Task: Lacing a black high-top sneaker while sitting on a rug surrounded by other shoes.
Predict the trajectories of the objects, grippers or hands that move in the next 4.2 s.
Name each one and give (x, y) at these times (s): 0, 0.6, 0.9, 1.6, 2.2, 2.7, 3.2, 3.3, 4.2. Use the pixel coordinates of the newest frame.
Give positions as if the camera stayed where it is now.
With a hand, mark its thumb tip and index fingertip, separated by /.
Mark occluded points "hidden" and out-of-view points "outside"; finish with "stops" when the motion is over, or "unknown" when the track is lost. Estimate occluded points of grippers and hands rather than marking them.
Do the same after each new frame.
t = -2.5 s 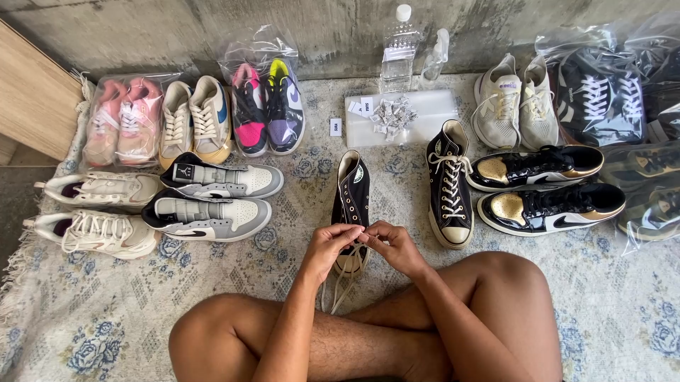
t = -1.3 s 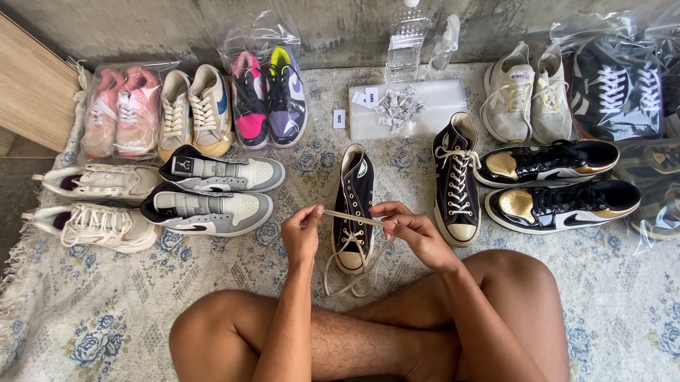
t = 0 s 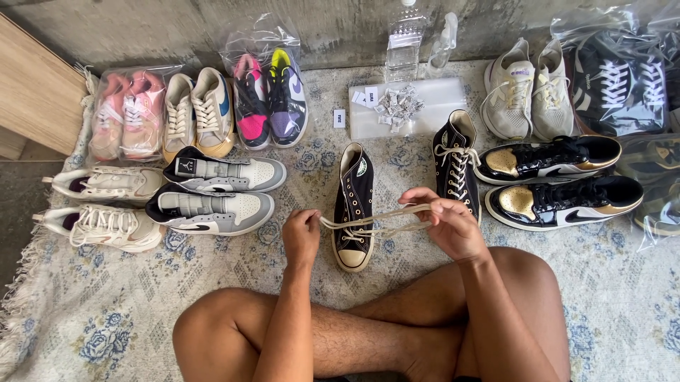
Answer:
white shoelace: (367, 224) (365, 234) (362, 232) (353, 226) (334, 221) (320, 221) (325, 225) stops
left hand: (318, 215)/(319, 213) (320, 219)/(306, 205) (380, 235)/(368, 210) (332, 215)/(338, 204) (295, 203)/(294, 195) (268, 196)/(265, 195) (286, 203)/(285, 202) stops
right hand: (435, 206)/(438, 227) (409, 217)/(413, 240) (379, 230)/(385, 249) (371, 229)/(371, 247) (374, 228)/(375, 246) (364, 230)/(367, 244) stops

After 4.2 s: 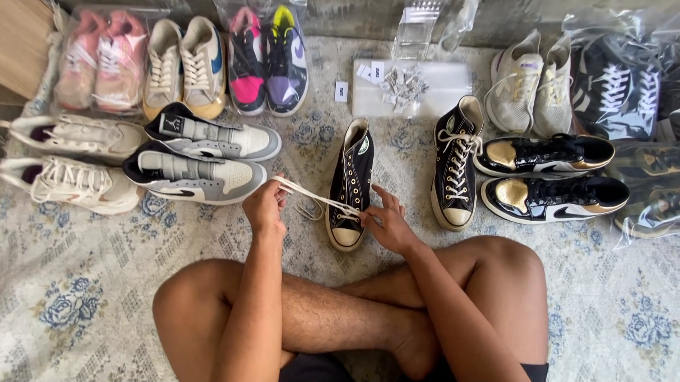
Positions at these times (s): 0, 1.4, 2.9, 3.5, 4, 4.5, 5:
white shoelace: (322, 203) (343, 197) (333, 192) (346, 201) stops
left hand: (280, 177)/(278, 176) (339, 191)/(344, 173) (316, 183)/(321, 176) (337, 184)/(344, 178) (333, 184)/(339, 177) (336, 186)/(343, 180) (338, 187)/(345, 181)
right hand: (363, 212)/(362, 226) (353, 192)/(352, 204) (344, 198)/(343, 205) (343, 212)/(343, 200) (341, 218)/(353, 201) (349, 213)/(352, 206) (350, 213)/(351, 211)

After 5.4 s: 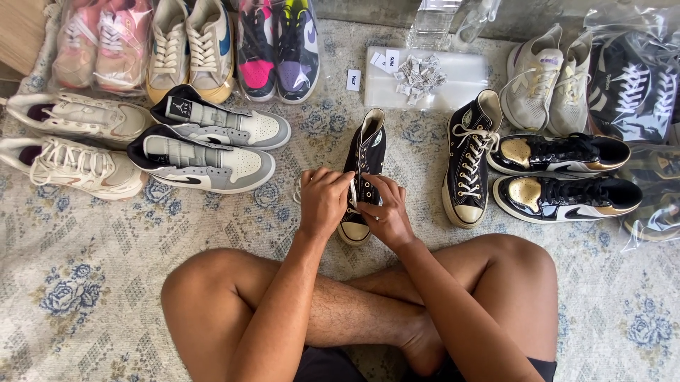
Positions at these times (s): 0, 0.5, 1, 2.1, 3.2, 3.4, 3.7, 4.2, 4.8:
left hand: (345, 181)/(353, 174) (342, 178)/(349, 170) (347, 176)/(353, 170) (324, 179)/(328, 173) (323, 191)/(329, 188) (339, 184)/(346, 180) (341, 182)/(348, 178) (338, 182)/(345, 173) (340, 189)/(334, 188)

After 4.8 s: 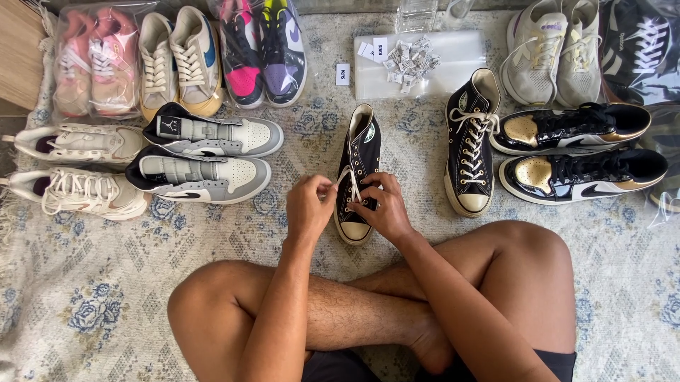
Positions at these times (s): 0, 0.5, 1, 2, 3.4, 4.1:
white shoelace: (352, 189) (352, 193) (358, 194) (365, 201) (357, 208) (357, 208)
left hand: (336, 190)/(330, 188) (351, 199)/(350, 195) (346, 184)/(353, 193) (289, 192)/(292, 199) (350, 206)/(342, 204) (345, 207)/(338, 215)
right hand: (350, 205)/(360, 202) (357, 195)/(360, 197) (382, 183)/(380, 199) (501, 175)/(491, 191) (365, 205)/(369, 200) (374, 210)/(380, 212)

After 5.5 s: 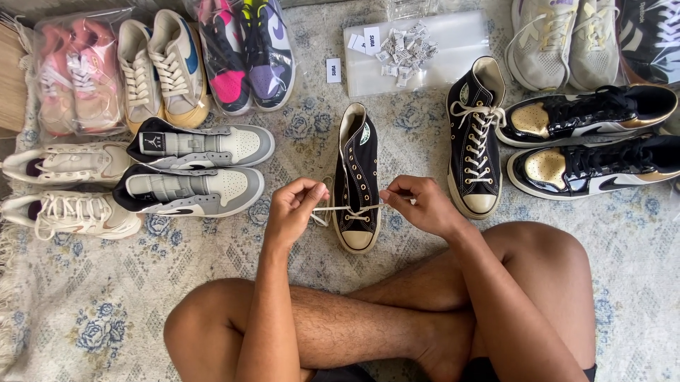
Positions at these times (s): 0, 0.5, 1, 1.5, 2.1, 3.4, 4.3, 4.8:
white shoelace: (355, 211) (356, 213) (356, 215) (355, 215) (357, 212) (367, 212) (371, 213) (372, 216)
left hand: (322, 188)/(326, 192) (339, 209)/(340, 212) (338, 218)/(337, 217) (310, 216)/(294, 208) (346, 212)/(343, 212) (337, 211)/(336, 214) (359, 221)/(358, 221) (363, 224)/(361, 224)
right hand: (384, 194)/(388, 204) (378, 210)/(382, 212) (373, 211)/(376, 212) (397, 182)/(415, 185) (361, 214)/(351, 201) (402, 202)/(405, 214) (377, 218)/(368, 198) (381, 225)/(384, 222)

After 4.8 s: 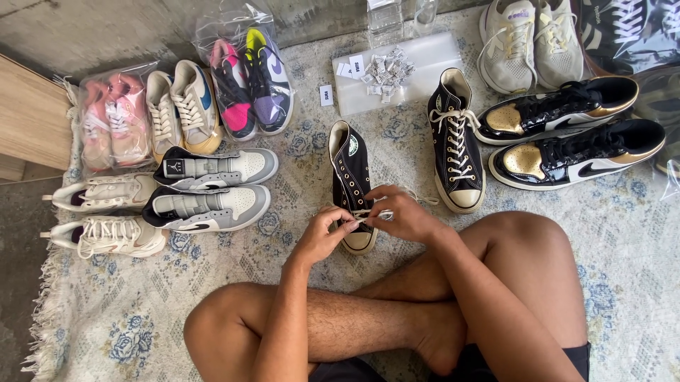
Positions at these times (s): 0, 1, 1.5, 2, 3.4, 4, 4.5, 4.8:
white shoelace: (362, 216) (363, 205) (378, 213) (364, 215) (352, 215) (347, 212) (356, 218) (354, 217)
left hand: (355, 225)/(354, 226) (286, 200)/(289, 200) (284, 200)/(286, 202) (344, 220)/(340, 220) (294, 234)/(284, 234) (310, 217)/(310, 217) (353, 215)/(346, 216) (338, 222)/(336, 221)
right hand: (369, 224)/(373, 221) (423, 200)/(429, 202) (415, 193)/(418, 194) (382, 201)/(390, 183) (368, 227)/(377, 221) (373, 227)/(367, 199) (374, 226)/(370, 205) (369, 229)/(375, 224)

